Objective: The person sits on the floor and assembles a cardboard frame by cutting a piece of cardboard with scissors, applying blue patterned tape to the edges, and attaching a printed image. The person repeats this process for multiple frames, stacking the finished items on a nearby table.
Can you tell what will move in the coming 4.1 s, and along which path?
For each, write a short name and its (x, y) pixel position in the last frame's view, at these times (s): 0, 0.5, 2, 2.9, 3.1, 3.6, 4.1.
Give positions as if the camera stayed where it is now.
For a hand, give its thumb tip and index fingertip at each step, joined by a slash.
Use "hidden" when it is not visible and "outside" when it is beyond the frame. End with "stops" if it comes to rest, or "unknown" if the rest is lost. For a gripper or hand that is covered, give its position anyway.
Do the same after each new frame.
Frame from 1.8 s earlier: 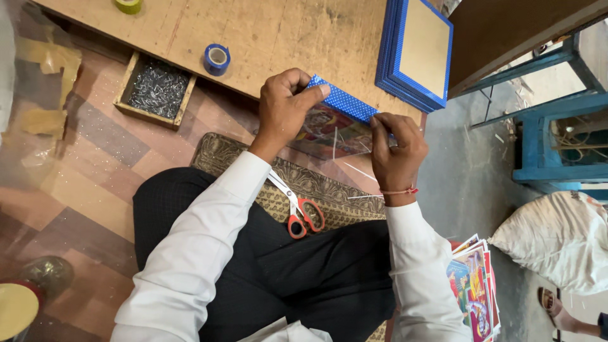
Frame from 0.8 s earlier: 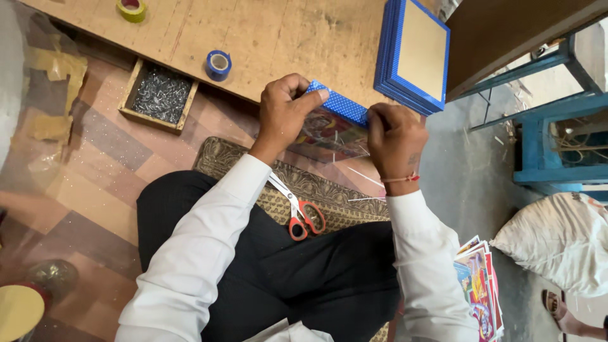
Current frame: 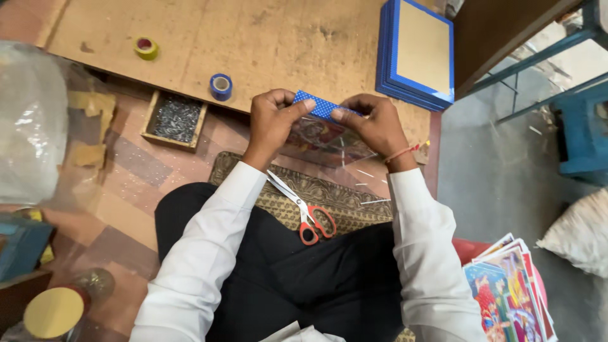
cardboard-backed deity picture with blue taped edges: (326, 136) (325, 143) (351, 150) (340, 150) (343, 150) (333, 154) (338, 153)
left hand: (310, 103)/(303, 109) (308, 103)/(301, 112) (352, 138)/(356, 110) (363, 134)/(347, 122) (363, 134)/(348, 121) (359, 125)/(347, 117) (340, 141)/(338, 136)
right hand: (339, 114)/(346, 109) (335, 116)/(341, 124) (393, 147)/(389, 144) (388, 138)/(387, 142) (407, 143)/(416, 137) (366, 148)/(367, 140) (357, 146)/(356, 136)

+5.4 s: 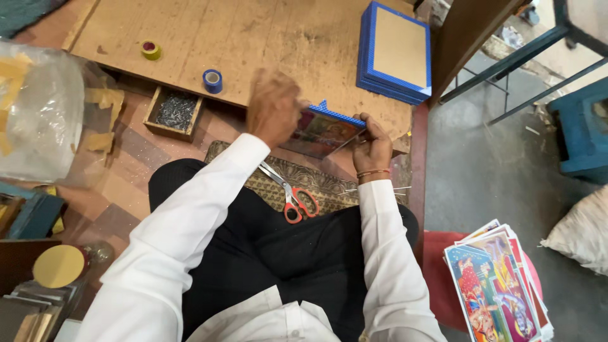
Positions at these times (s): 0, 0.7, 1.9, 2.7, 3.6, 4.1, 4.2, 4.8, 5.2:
cardboard-backed deity picture with blue taped edges: (317, 131) (315, 123) (310, 123) (304, 130) (310, 135) (312, 132) (307, 128) (322, 100) (298, 100)
left hand: (303, 103)/(295, 94) (315, 116)/(319, 101) (313, 105)/(323, 97) (323, 112)/(313, 109) (316, 120)/(318, 110) (295, 104)/(303, 92) (284, 101)/(291, 85) (266, 113)/(257, 116) (264, 132)/(247, 122)
right hand: (373, 118)/(365, 112) (292, 147)/(300, 147) (290, 150)/(296, 148) (323, 124)/(329, 115) (325, 123)/(328, 116) (353, 123)/(355, 115) (355, 123)/(354, 113) (391, 120)/(387, 122) (340, 141)/(347, 138)

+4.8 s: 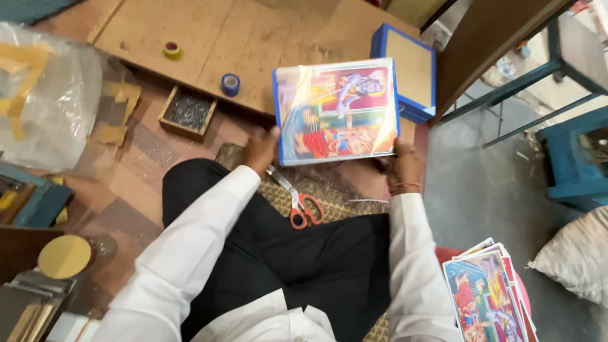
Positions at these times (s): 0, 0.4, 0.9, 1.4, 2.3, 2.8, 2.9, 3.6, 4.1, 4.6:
cardboard-backed deity picture with blue taped edges: (335, 111) (310, 110) (310, 104) (310, 104) (328, 90) (296, 113) (291, 105) (279, 78) (276, 71) (285, 73)
orange-handled scissors: (295, 199) (295, 199) (295, 199) (295, 199) (295, 199) (295, 199) (295, 206) (293, 193) (315, 221) (317, 216)
left hand: (281, 120)/(271, 121) (276, 138)/(260, 127) (274, 135)/(259, 130) (273, 135)/(260, 130) (285, 143)/(283, 133) (281, 169)/(284, 156) (277, 164)/(281, 155) (279, 159)/(284, 143) (282, 155)/(292, 137) (290, 164)/(298, 141)
right hand: (399, 136)/(395, 137) (347, 152)/(353, 150) (347, 152)/(355, 150) (349, 151)/(354, 150) (324, 160)/(327, 148) (321, 177)/(314, 177) (298, 218)/(305, 210) (293, 206)/(306, 198) (322, 261)/(296, 216) (304, 257)/(301, 211)

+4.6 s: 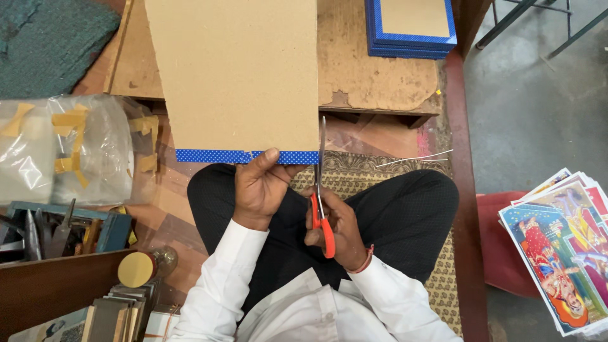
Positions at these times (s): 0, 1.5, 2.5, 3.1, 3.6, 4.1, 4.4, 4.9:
cardboard-backed deity picture with blue taped edges: (239, 65) (250, 67) (274, 89) (279, 102) (280, 108) (282, 115) (285, 115) (283, 127)
orange-handled scissors: (319, 195) (318, 186) (330, 177) (338, 157) (345, 145) (355, 138) (360, 135) (369, 131)
left hand: (273, 151)/(277, 126) (276, 172)/(283, 151) (281, 187)/(288, 161) (281, 192)/(291, 166) (280, 199)/(291, 173) (281, 204)/(293, 181) (282, 204)/(294, 183) (278, 210)/(288, 187)
right hand: (305, 238)/(304, 193) (291, 211)/(304, 179) (304, 197)/(314, 166) (306, 175)/(317, 153) (312, 165)/(322, 141) (322, 153)/(331, 139) (328, 151)/(333, 137) (347, 153)/(345, 131)

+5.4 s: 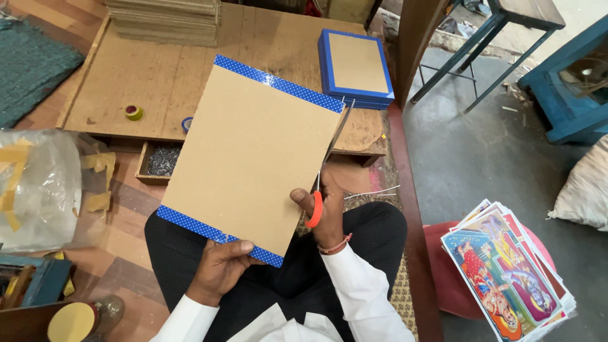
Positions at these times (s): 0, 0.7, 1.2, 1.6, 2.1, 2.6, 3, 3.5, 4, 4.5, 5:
cardboard-backed deity picture with blue taped edges: (251, 160) (252, 169) (236, 164) (227, 145) (229, 148) (232, 144) (222, 136) (224, 135) (236, 137) (228, 139) (284, 101)
orange-handled scissors: (322, 174) (316, 182) (308, 203) (286, 225) (280, 227) stops
left hand: (247, 242)/(256, 219) (249, 243)/(256, 219) (232, 232)/(237, 208) (218, 218)/(222, 193) (202, 231)/(209, 193) (209, 238)/(208, 190) (220, 211)/(216, 178) (244, 206)/(241, 185) (246, 194)/(253, 190) (254, 190)/(256, 181) (234, 150)/(225, 144)
right hand: (295, 189)/(300, 167) (291, 187)/(295, 180) (293, 208)/(301, 209) (281, 241)/(284, 213) (290, 223)/(283, 217) (340, 138)/(336, 149) (305, 197)/(316, 196) (266, 215)/(266, 215) (271, 219)/(269, 202) (274, 225)/(284, 203) (335, 142)/(331, 136)

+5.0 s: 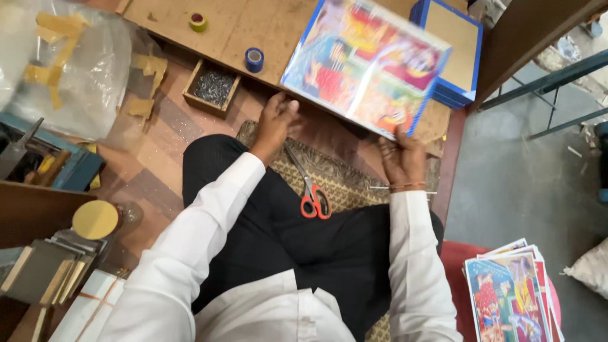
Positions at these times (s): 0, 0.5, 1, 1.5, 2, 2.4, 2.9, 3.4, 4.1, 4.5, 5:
cardboard-backed deity picture with blue taped edges: (366, 65) (337, 83) (344, 80) stops
roll of blue patterned tape: (254, 60) (254, 60) (256, 57) (313, 103) (328, 134) (326, 140) (267, 114) (268, 107) stops
left hand: (296, 101)/(285, 91) (279, 100)/(279, 104) (256, 75)/(249, 55) (303, 118)/(303, 105) (323, 146)/(325, 136) (332, 152)/(321, 152) (279, 126)/(258, 119) (281, 115)/(275, 111) (282, 115)/(274, 111) (283, 115)/(278, 111) (284, 112)/(279, 110)
right hand: (401, 128)/(399, 121) (377, 134)/(373, 134) (394, 130)/(390, 133) (353, 134)/(358, 120) (339, 139)/(339, 133) (335, 144)/(336, 146) (383, 142)/(383, 146) (382, 140)/(382, 145) (383, 139)/(382, 144) (385, 138)/(388, 144) (384, 138)/(386, 137)

